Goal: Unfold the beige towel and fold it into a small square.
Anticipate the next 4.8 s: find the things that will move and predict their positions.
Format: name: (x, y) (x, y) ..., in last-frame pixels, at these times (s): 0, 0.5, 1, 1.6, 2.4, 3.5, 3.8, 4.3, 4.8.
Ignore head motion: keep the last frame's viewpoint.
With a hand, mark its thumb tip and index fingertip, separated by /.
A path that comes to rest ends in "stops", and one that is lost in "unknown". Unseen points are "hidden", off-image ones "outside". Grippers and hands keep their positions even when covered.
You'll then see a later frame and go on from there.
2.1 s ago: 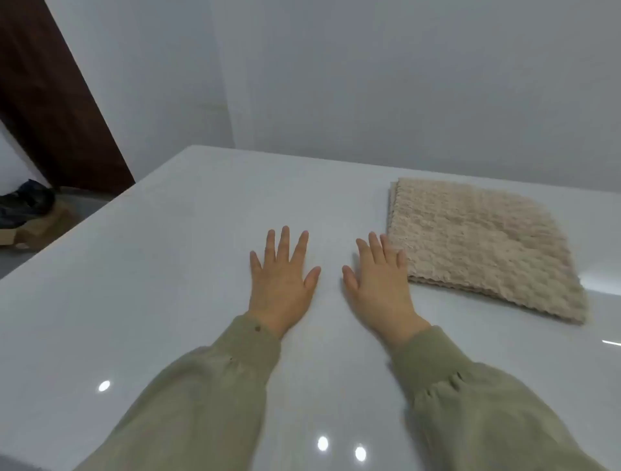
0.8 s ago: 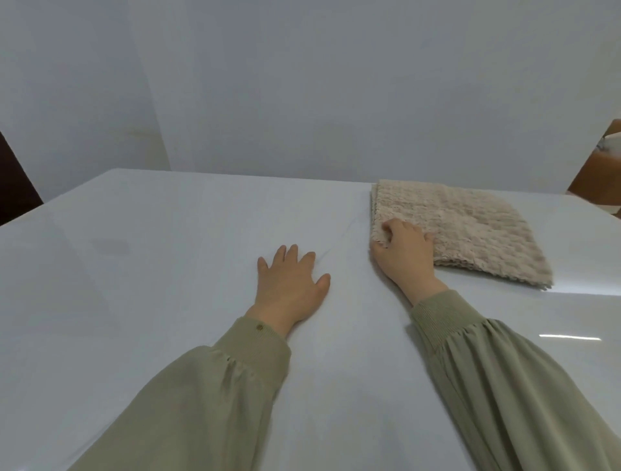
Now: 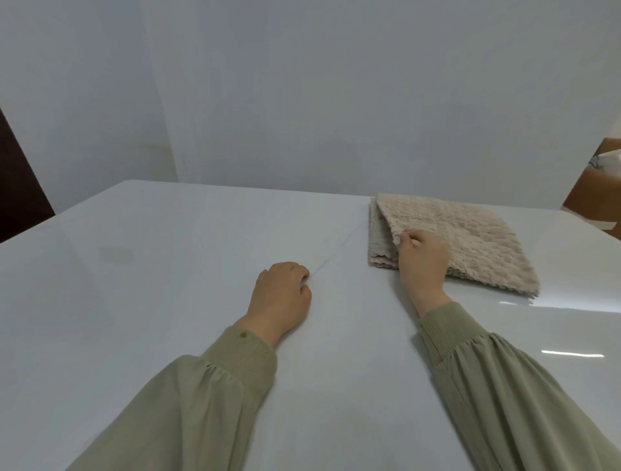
beige towel: (454, 239) (461, 236) (299, 284) (266, 328) (266, 309) (252, 296) (262, 336) (262, 333) (269, 322)
left hand: (305, 279)/(307, 271) (318, 284)/(309, 260) (193, 267)/(200, 248) (223, 274)/(233, 292) (233, 271)/(231, 275) (249, 299)/(252, 287) (229, 290)/(232, 301) (179, 279)/(191, 278) (201, 262)/(205, 262)
right hand: (406, 234)/(400, 237) (422, 244)/(434, 247) (295, 278)/(299, 258) (280, 301)/(283, 316) (280, 322)/(298, 263) (307, 304)/(311, 303) (319, 291)/(333, 313) (304, 282)/(305, 262) (271, 302)/(278, 277)

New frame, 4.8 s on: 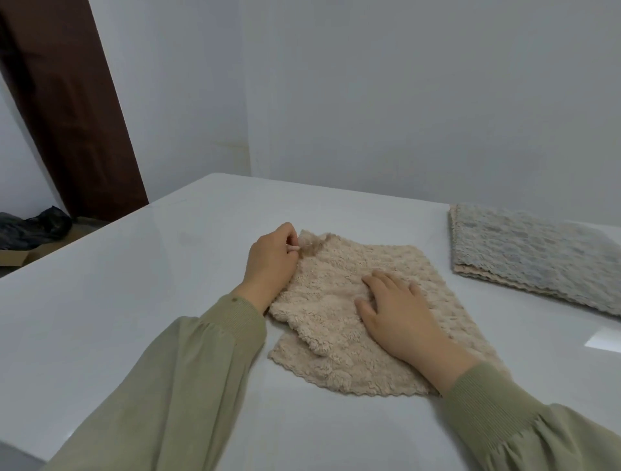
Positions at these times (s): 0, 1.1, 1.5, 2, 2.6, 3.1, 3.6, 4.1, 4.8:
beige towel: (367, 309) (358, 318) (363, 311) (357, 318) (359, 322) (369, 323) (361, 280) (364, 294) (370, 298)
left hand: (290, 247)/(295, 248) (303, 303)/(308, 296) (344, 317)/(334, 276) (283, 244)/(288, 239) (279, 255)/(290, 244) (284, 242)/(292, 249) (286, 226)/(298, 228) (276, 263)/(280, 257) (298, 284)/(303, 283)
right hand: (357, 293)/(361, 271) (382, 315)/(384, 290) (369, 325)/(378, 289) (402, 246)/(402, 251) (415, 263)/(406, 250) (434, 261)/(425, 259) (441, 228)/(432, 245) (449, 273)/(445, 264) (456, 293)/(451, 294)

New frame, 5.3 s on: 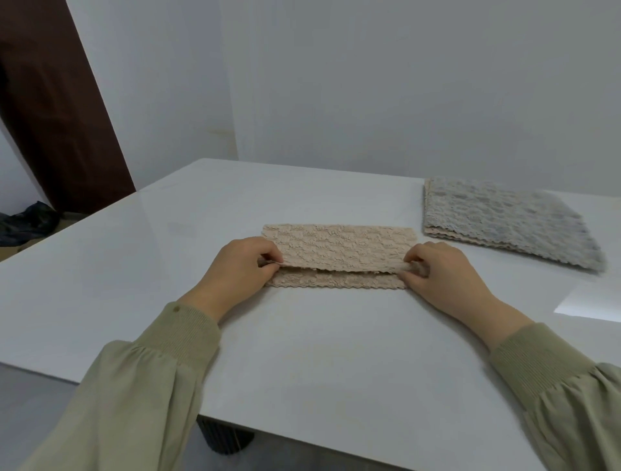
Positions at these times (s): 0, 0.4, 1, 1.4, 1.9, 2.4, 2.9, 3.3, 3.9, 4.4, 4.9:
left hand: (275, 263)/(281, 263) (274, 263)/(279, 266) (276, 277)/(282, 279) (280, 266)/(272, 279) (356, 248)/(342, 232) (363, 266)/(342, 236) (307, 237)/(305, 220) (309, 248)/(303, 228) (326, 250)/(322, 230) (306, 252)/(308, 241) (336, 245)/(326, 266)
right hand: (401, 274)/(406, 262) (416, 274)/(403, 262) (423, 282)/(410, 279) (435, 273)/(413, 274) (432, 270)/(438, 284) (437, 275)/(443, 281) (357, 231)/(354, 219) (370, 250)/(379, 234) (368, 249)/(374, 232) (418, 239)/(420, 237) (395, 241)/(396, 235)

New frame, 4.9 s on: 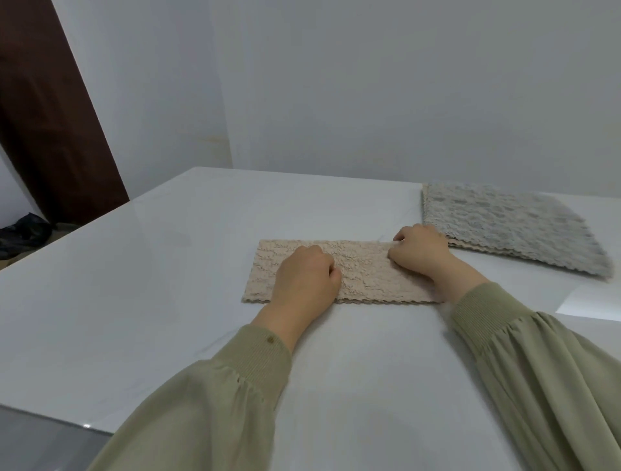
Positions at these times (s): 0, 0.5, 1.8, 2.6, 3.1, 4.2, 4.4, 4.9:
beige towel: (344, 271) (351, 261) (365, 309) (363, 306) (362, 310) (363, 312) (362, 310) (361, 292)
left hand: (333, 257)/(323, 279) (352, 243)/(351, 213) (325, 245)/(316, 238) (313, 228)/(311, 200) (309, 225)/(313, 208) (320, 233)/(304, 235) (321, 237)/(311, 234) (306, 216)/(312, 213)
right hand: (395, 250)/(396, 243) (372, 227)/(373, 224) (374, 235)/(377, 237) (360, 231)/(366, 209) (371, 225)/(372, 217) (369, 238)/(367, 232) (376, 238)/(367, 238) (379, 207)/(372, 209)

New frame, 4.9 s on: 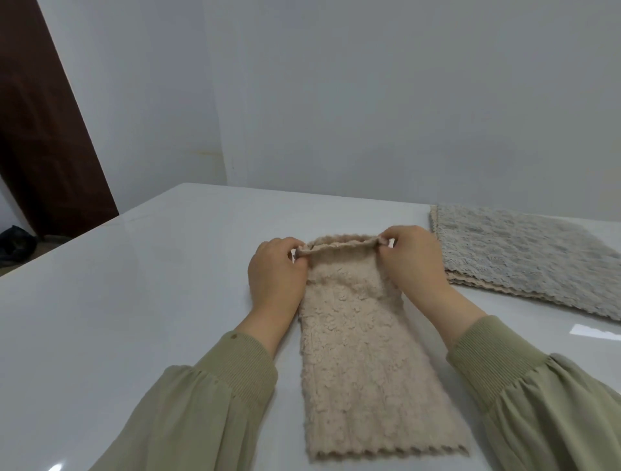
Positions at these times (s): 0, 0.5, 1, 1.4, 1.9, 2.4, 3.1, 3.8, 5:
beige towel: (365, 345) (357, 298) (362, 314) (362, 315) (349, 317) (356, 316) (352, 321) (375, 321) (211, 278)
left hand: (300, 250)/(307, 246) (309, 258)/(317, 260) (323, 325)/(311, 308) (323, 335)/(312, 316) (320, 337)/(309, 318) (312, 275)/(308, 262) (341, 308)/(337, 276) (360, 349)/(355, 317) (170, 306)/(180, 297)
right hand: (385, 239)/(378, 241) (395, 244)/(381, 238) (408, 307)/(411, 301) (417, 320)/(413, 314) (335, 298)/(343, 270) (334, 307)/(349, 267) (363, 304)/(361, 277) (407, 306)/(403, 286) (227, 308)/(228, 295)

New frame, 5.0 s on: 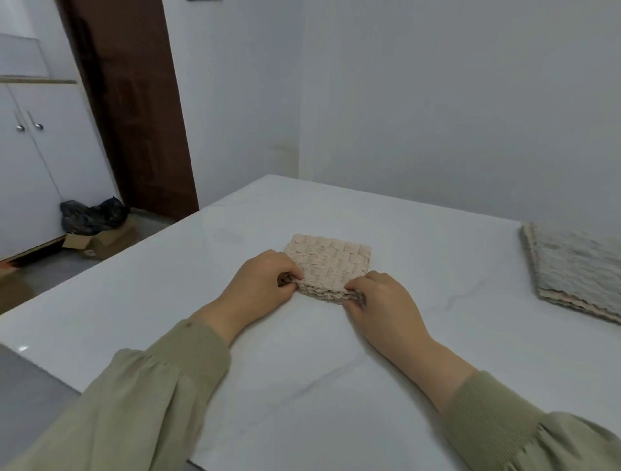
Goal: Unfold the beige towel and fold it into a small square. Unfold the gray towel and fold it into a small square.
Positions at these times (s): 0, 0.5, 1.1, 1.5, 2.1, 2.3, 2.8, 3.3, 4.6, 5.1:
beige towel: (327, 265) (247, 230) (232, 218) stops
gray towel: (582, 270) (582, 270) (582, 270) (582, 270) (582, 270) (582, 270) outside outside (503, 315) (509, 324)
left hand: (292, 285)/(301, 278) (208, 244)/(219, 237) (196, 226)/(207, 220) (285, 250)/(292, 236) (468, 305)/(447, 286) (508, 312)/(479, 276) (510, 327)/(482, 288) (509, 327)/(481, 289) (404, 275)/(410, 284) (442, 306)/(431, 280)
right hand: (346, 294)/(344, 283) (253, 249)/(254, 247) (236, 240)/(238, 234) (313, 256)/(315, 244) (512, 319)/(505, 298) (569, 320)/(565, 303) (586, 289)/(583, 288) (595, 307)/outside (517, 357)/(511, 312) (496, 340)/(504, 293)

